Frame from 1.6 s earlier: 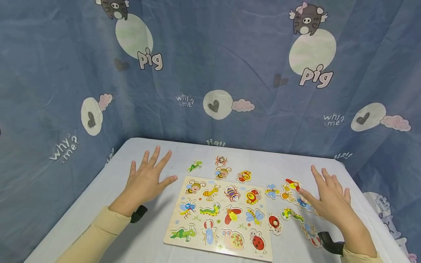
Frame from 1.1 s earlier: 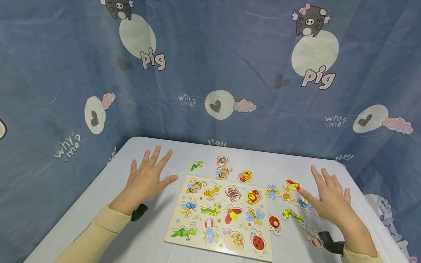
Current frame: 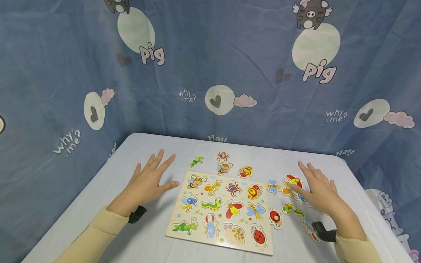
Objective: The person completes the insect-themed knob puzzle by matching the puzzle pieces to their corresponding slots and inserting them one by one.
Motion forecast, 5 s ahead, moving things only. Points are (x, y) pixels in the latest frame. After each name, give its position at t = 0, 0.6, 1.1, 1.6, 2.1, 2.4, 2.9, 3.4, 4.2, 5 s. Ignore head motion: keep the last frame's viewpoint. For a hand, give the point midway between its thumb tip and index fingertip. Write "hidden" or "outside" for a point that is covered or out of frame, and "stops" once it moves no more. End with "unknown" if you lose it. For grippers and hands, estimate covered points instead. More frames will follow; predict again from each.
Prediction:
left hand: (171, 168) (173, 199) (170, 209) (170, 210) unknown
right hand: (286, 174) (266, 170) (250, 168) (233, 167) (221, 167) (217, 167) (217, 168) (216, 168) (217, 168) (213, 168)

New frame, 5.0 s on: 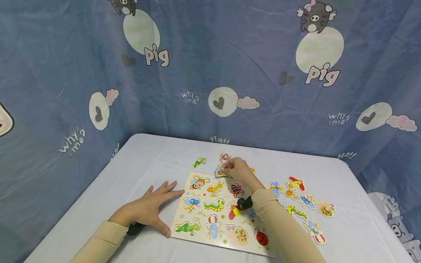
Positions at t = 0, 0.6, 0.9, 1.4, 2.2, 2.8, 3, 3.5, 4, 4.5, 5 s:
bee puzzle piece: (222, 170) (217, 172) (213, 174) (208, 177) (198, 181) stops
right hand: (215, 169) (211, 171) (208, 172) (202, 175) (193, 180) (191, 182) (191, 183) (190, 182) (191, 182) (195, 179) (208, 175)

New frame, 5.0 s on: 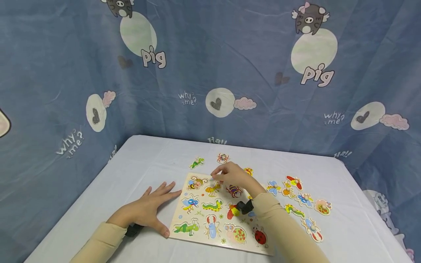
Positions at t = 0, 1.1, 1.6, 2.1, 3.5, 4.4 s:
right hand: (206, 176) (237, 176) (250, 178) (261, 181) (279, 187) (280, 190)

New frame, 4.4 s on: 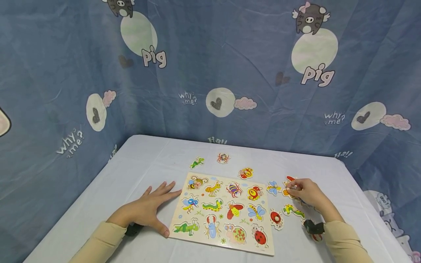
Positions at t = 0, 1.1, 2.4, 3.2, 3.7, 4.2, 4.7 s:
orange ant puzzle piece: (287, 190) (287, 187) (271, 181) (258, 179) (250, 179) (241, 179) (234, 181)
right hand: (280, 190) (279, 187) (263, 179) (251, 178) (243, 179) (235, 179) (228, 180)

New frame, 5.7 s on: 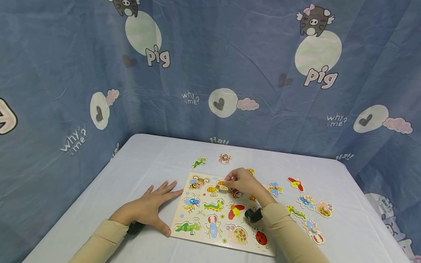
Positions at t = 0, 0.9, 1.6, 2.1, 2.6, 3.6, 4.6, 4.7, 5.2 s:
orange ant puzzle piece: (224, 184) (215, 189) stops
right hand: (218, 183) (210, 187) (208, 188) (207, 188) (207, 188) (208, 185) (218, 155) stops

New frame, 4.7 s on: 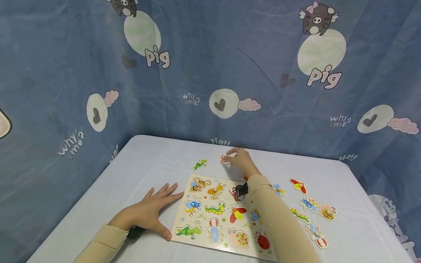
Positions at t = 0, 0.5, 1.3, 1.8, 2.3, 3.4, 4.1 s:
spider puzzle piece: (226, 161) (226, 160) (224, 163) (225, 164) (226, 164) (231, 166) (235, 167)
right hand: (219, 156) (220, 158) (218, 163) (220, 164) (222, 165) (227, 167) (230, 168)

